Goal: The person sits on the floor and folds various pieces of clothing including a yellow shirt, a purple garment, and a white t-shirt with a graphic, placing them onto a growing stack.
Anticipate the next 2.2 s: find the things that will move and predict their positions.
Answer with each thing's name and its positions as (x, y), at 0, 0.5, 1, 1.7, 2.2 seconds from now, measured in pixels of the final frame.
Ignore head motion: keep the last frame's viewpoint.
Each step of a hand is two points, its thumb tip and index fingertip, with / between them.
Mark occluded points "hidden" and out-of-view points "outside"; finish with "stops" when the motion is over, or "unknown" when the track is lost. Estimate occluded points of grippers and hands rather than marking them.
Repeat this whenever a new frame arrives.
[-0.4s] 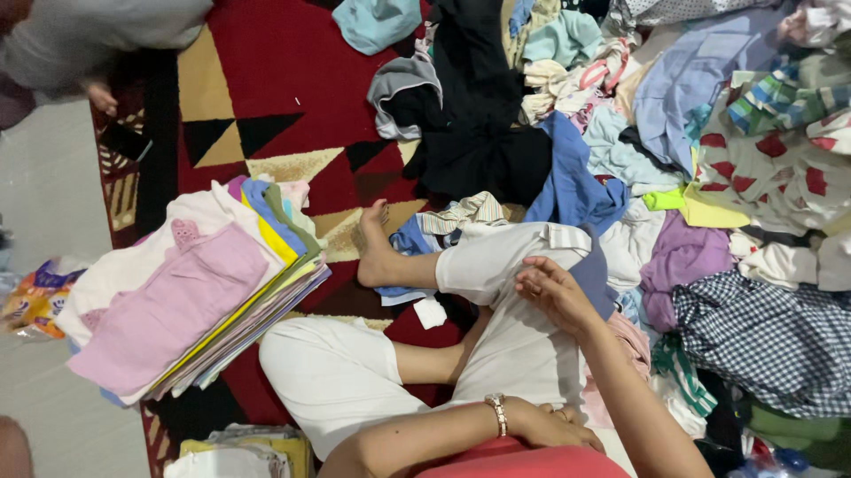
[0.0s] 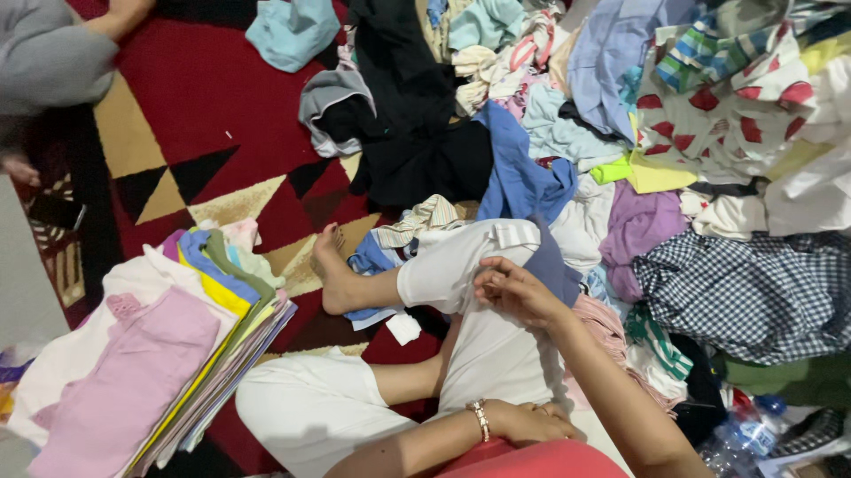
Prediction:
left hand: (567, 442)/(572, 456) (564, 435)/(561, 438) (569, 435)/(591, 427) (556, 440)/(568, 448) (569, 401)/(564, 418)
right hand: (494, 280)/(483, 265) (497, 279)/(483, 263) (500, 274)/(484, 259) (502, 272)/(482, 258) (508, 265)/(484, 250)

